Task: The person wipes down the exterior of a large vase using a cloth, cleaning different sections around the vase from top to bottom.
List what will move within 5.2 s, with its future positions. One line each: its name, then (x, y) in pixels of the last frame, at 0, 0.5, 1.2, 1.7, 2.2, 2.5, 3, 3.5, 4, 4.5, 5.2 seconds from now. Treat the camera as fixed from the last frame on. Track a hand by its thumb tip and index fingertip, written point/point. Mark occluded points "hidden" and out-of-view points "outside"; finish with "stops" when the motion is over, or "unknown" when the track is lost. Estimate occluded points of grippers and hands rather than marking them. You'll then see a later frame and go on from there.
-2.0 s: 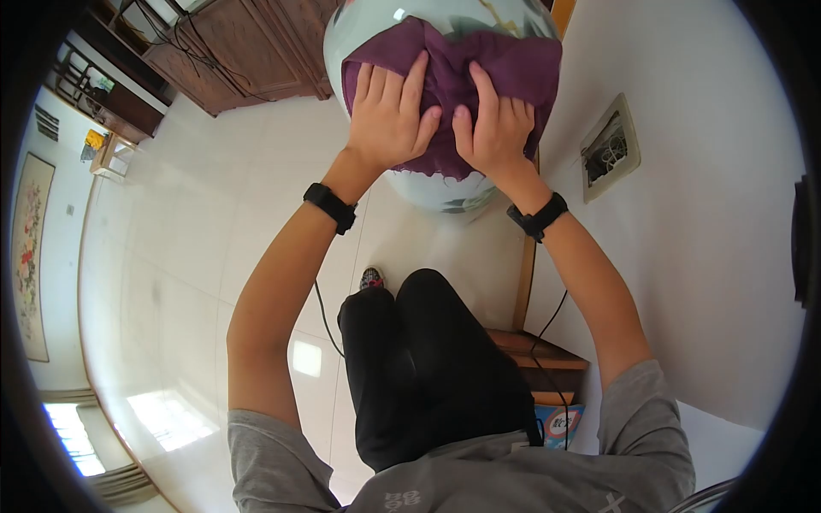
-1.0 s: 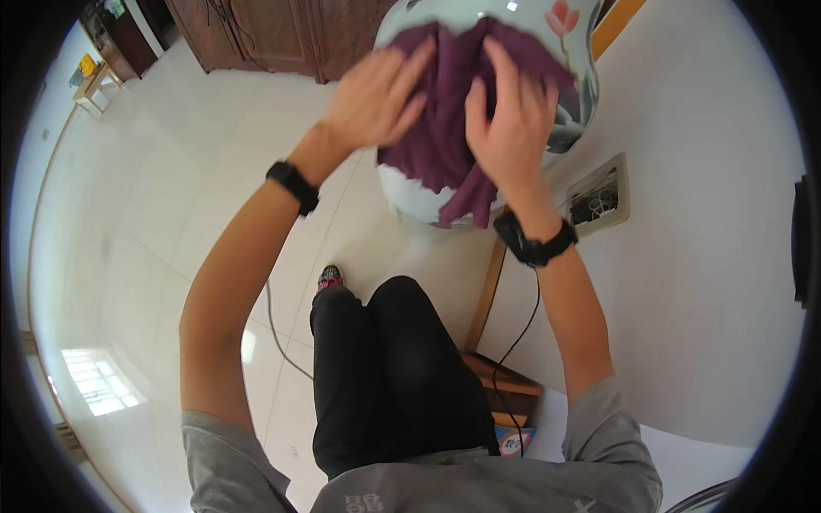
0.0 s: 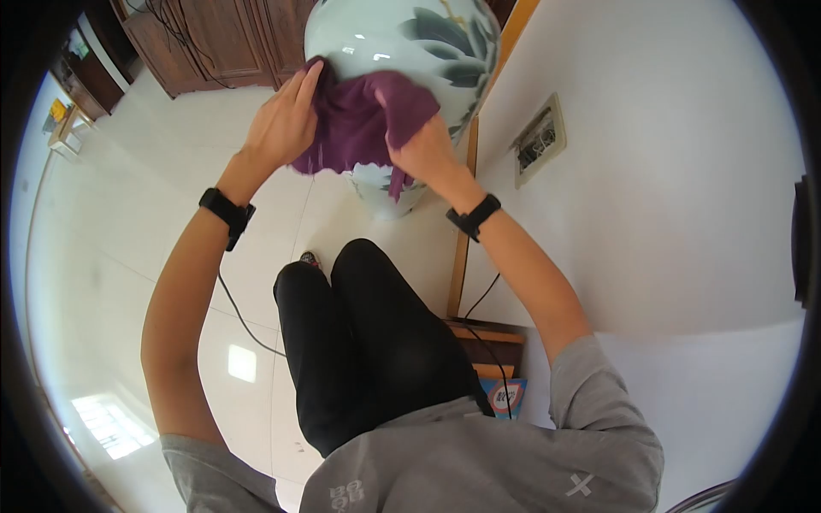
purple cloth: (359, 122) (469, 157) (521, 241) (514, 207) (460, 65) (453, 74) (432, 159) (388, 59) (392, 67) (385, 85) (366, 192)
left hand: (306, 109)/(318, 64) (407, 124)/(475, 84) (543, 237)/(612, 181) (522, 116)/(633, 62) (425, 37)/outside (441, 68)/(458, 28) (383, 171)/(413, 160) (333, 27)/(326, 15) (322, 66)/(310, 40) (327, 100)/(311, 92) (327, 183)/(331, 167)
right hand: (388, 126)/(380, 96) (503, 110)/(522, 76) (567, 161)/(585, 124) (577, 114)/(596, 73) (502, 27)/(523, 8) (488, 51)/(498, 31) (447, 159)/(472, 137) (412, 35)/(419, 4) (414, 50)/(413, 7) (383, 122)/(377, 102) (372, 205)/(362, 192)

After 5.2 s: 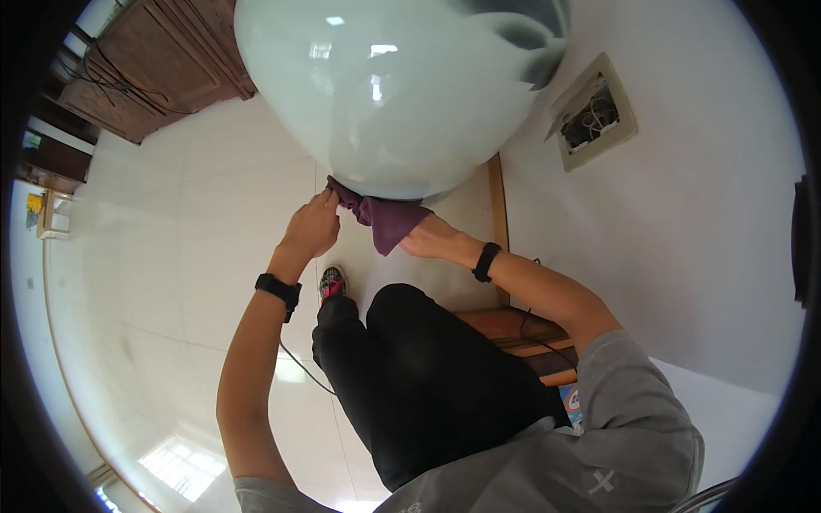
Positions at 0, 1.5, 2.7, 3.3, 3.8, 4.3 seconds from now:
purple cloth: (385, 218) (450, 187) (424, 436) outside (242, 391) (181, 267)
left hand: (332, 219)/(330, 197) (417, 215)/(443, 197) (277, 473)/(257, 502) outside (194, 404)/(160, 389) (168, 315)/(148, 290)
right hand: (396, 233)/(379, 219) (483, 142)/(502, 122) (530, 353)/(513, 335) (530, 494)/(516, 468) (301, 341)/(311, 332) (225, 238)/(232, 233)

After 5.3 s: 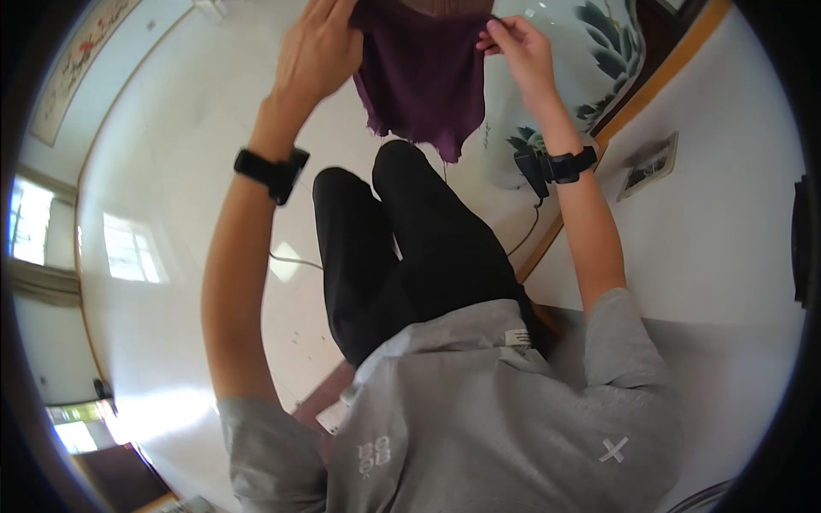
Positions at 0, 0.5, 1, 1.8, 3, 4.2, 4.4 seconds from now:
purple cloth: (421, 74) (445, 71) (469, 68) (552, 13) (561, 24) (575, 44) (581, 46)

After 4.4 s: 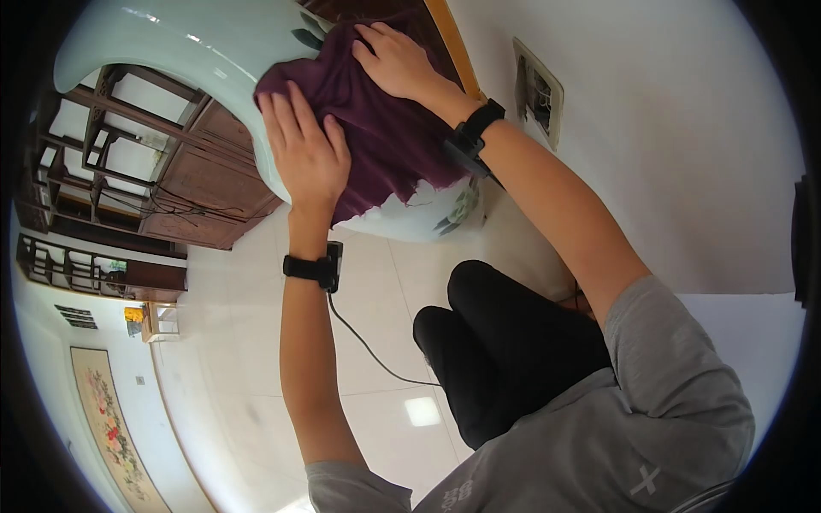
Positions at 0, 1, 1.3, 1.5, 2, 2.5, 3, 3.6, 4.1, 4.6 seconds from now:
purple cloth: (375, 131) (466, 172) (466, 212) (457, 207) (329, 111) (361, 113) (374, 104) (374, 103) (315, 116) (350, 121)
left hand: (331, 116)/(299, 86) (460, 209)/(462, 185) (435, 251)/(441, 235) (417, 247)/(423, 229) (277, 141)/(229, 124) (298, 133)/(252, 129) (307, 129)/(251, 133) (302, 124)/(251, 124) (235, 132)/(214, 118) (252, 117)/(247, 108)
right hand: (355, 47)/(360, 27) (472, 154)/(474, 146) (480, 190)/(481, 174) (476, 160)/(476, 141) (335, 10)/outside (335, 5)/(333, 8) (350, 6)/(349, 13) (359, 6)/(355, 12) (315, 2)/(331, 4) (314, 3)/outside

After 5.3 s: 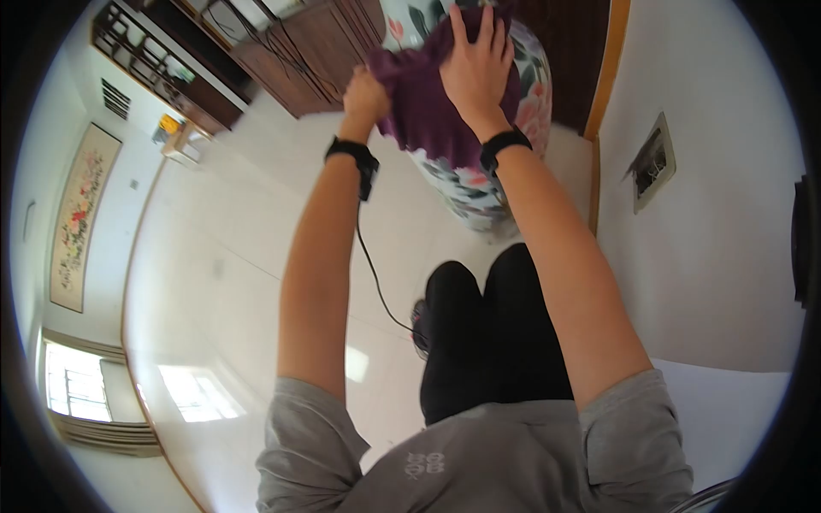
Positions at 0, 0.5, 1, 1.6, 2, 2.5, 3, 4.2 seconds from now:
purple cloth: (430, 100) (469, 151) (480, 242) (434, 260) (415, 260) (375, 372) (302, 326) (332, 293)
left hand: (385, 87)/(374, 68) (408, 155)/(404, 151) (454, 229)/(440, 205) (429, 248)/(413, 256) (404, 252)/(391, 248) (397, 327)/(340, 292) (464, 209)/(413, 164) (293, 301)/(248, 291)
right hand: (456, 46)/(456, 8) (494, 98)/(495, 80) (442, 199)/(453, 191) (728, 397)/(717, 432) (721, 406)/(702, 439) unknown

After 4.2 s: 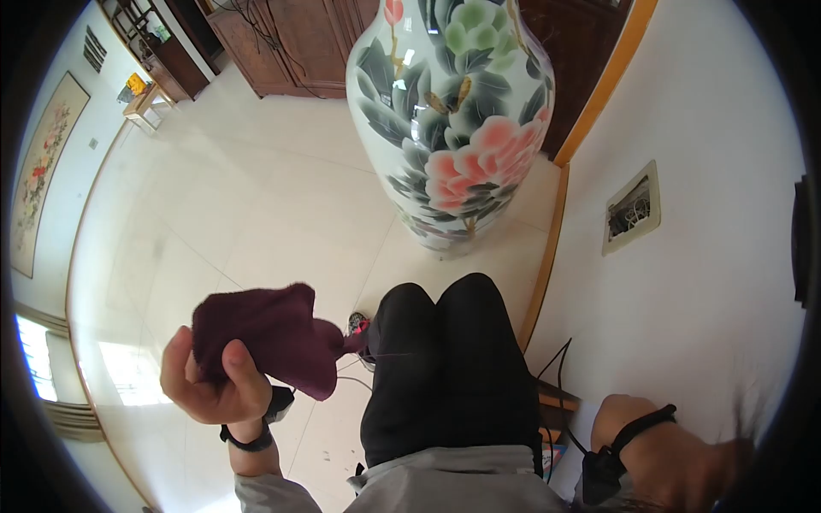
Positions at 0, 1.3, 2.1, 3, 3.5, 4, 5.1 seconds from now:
purple cloth: (272, 336) (297, 331) (449, 470) hidden hidden outside hidden
left hand: (219, 343)/(161, 322) (248, 353)/(229, 319) (420, 420)/(475, 393) unknown

